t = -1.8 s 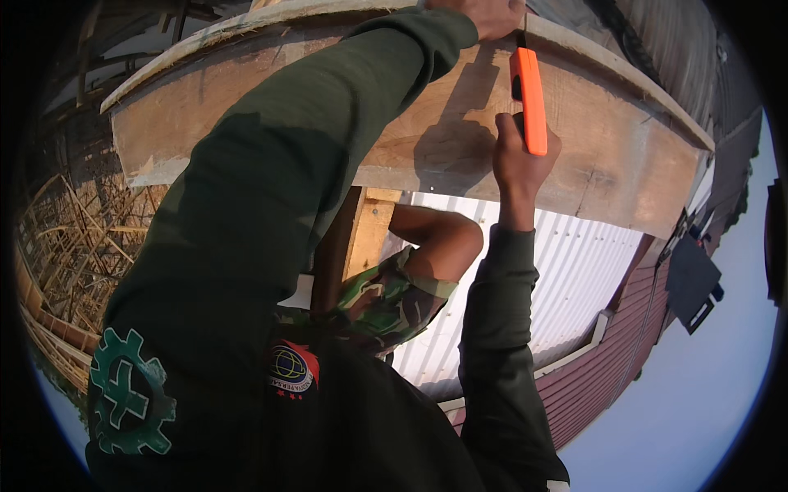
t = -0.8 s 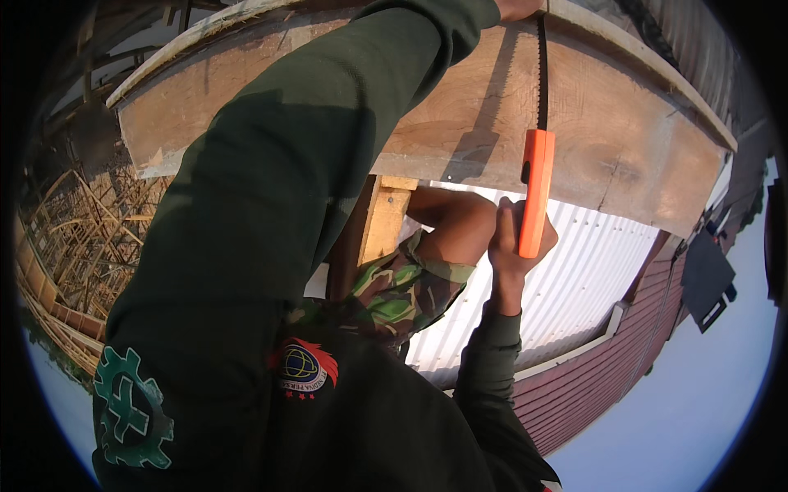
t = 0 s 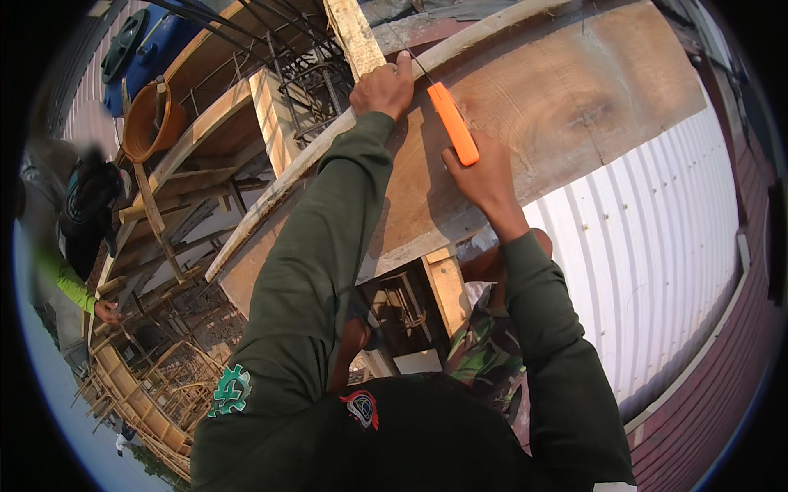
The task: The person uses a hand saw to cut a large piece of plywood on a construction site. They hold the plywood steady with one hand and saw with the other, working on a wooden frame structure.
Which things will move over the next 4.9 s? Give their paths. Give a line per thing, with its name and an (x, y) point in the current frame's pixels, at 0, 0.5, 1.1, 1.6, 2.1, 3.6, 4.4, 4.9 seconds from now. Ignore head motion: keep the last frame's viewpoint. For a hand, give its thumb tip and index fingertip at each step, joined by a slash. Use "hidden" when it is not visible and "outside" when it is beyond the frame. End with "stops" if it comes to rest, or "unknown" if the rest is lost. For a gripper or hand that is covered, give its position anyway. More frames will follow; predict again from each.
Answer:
hand saw with orange handle: (442, 97) (443, 104) (463, 186) (500, 244) (487, 197) (482, 199) (493, 231) (480, 204)
left hand: (407, 54)/(397, 74) (413, 61)/(391, 76) (412, 73)/(396, 91) (431, 70)/(414, 102) (437, 72)/(424, 108) (426, 66)/(404, 92) (421, 64)/(399, 92) (419, 64)/(396, 90)
right hand: (446, 150)/(459, 148) (443, 155)/(452, 148) (455, 248)/(463, 242) (489, 279)/(495, 277) (480, 244)/(483, 235) (478, 251)/(486, 251) (483, 272)/(489, 272) (479, 257)/(484, 254)

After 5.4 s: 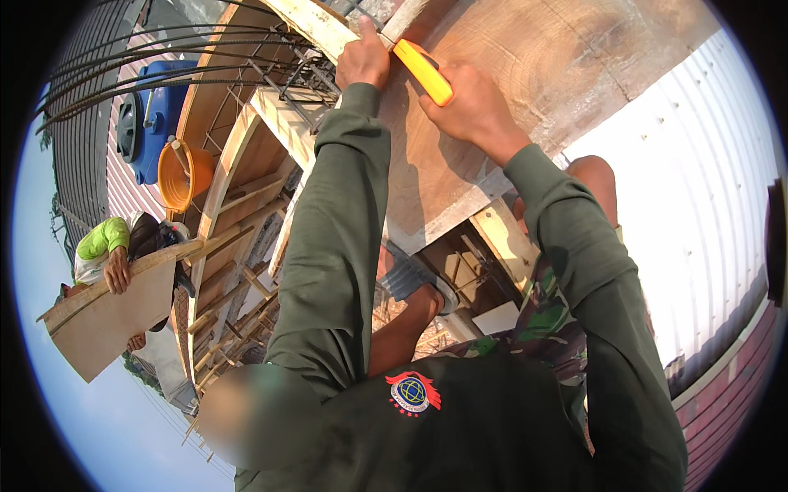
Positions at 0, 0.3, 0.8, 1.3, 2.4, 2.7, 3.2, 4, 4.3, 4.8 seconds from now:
hand saw with orange handle: (409, 53) (469, 104) (414, 58) (448, 94) (457, 97) (444, 83) (504, 140) (435, 73) (499, 133) (417, 56)
left hand: (363, 17)/(367, 49) (372, 21)/(374, 56) (366, 17)/(369, 51) outside outside outside outside outside outside outside
right hand: (435, 105)/(447, 100) (488, 163)/(499, 158) (457, 117)/(466, 112) (470, 158)/(482, 154) (474, 141)/(468, 128) (472, 140)/(474, 134) (500, 172)/(498, 162) (472, 150)/(479, 140) (498, 165)/(499, 156) (442, 114)/(451, 108)

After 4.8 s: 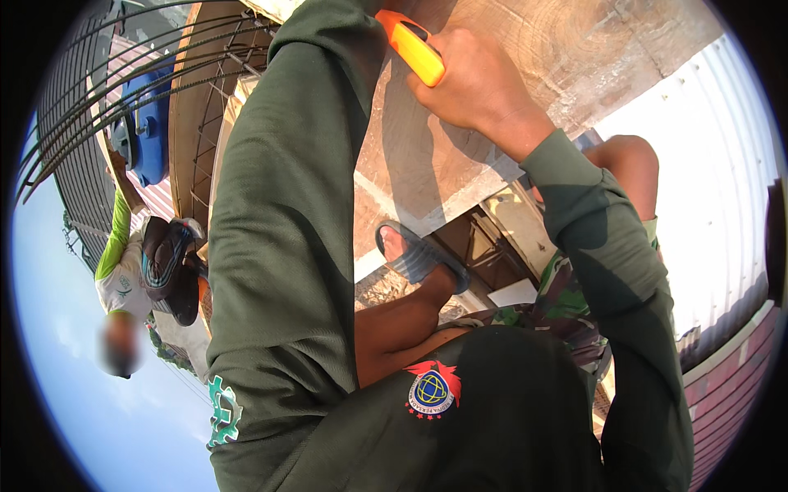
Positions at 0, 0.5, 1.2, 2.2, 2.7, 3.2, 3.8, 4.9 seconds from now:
hand saw with orange handle: (396, 28) (488, 101) (438, 56) (378, 22) (447, 60) (507, 103) (602, 206) (524, 137)
left hand: outside outside outside outside outside outside outside (395, 47)/(334, 18)
right hand: (436, 96)/(447, 86) (511, 167)/(518, 160) (496, 145)/(505, 138) (470, 112)/(488, 111) (493, 139)/(500, 133) (514, 151)/(511, 140) (605, 267)/(613, 264) (543, 210)/(552, 207)

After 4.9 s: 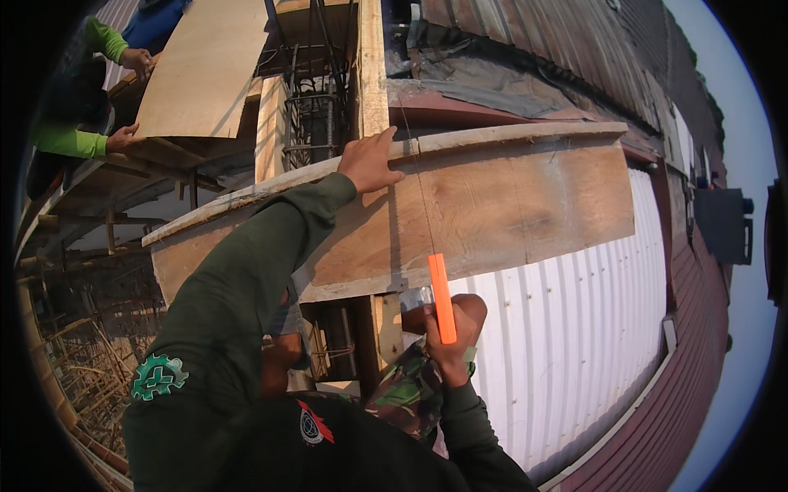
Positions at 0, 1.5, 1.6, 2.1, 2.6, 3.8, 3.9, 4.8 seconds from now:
hand saw with orange handle: (437, 264) (456, 304) (449, 288) (437, 235) (426, 175) (434, 242) (424, 174) (434, 215)
left hand: (400, 176)/(389, 130) (393, 170)/(385, 154) (393, 170)/(384, 154) (392, 171)/(384, 154) (391, 169)/(383, 153) (389, 168)/(380, 150) (389, 167)/(379, 150) (430, 134)/(402, 146)
right hand: (427, 309)/(432, 309) (445, 328)/(448, 327) (440, 315)/(443, 316) (428, 280)/(436, 281) (425, 246)/(433, 250) (422, 271)/(429, 271) (418, 242)/(426, 244) (433, 278)/(438, 277)

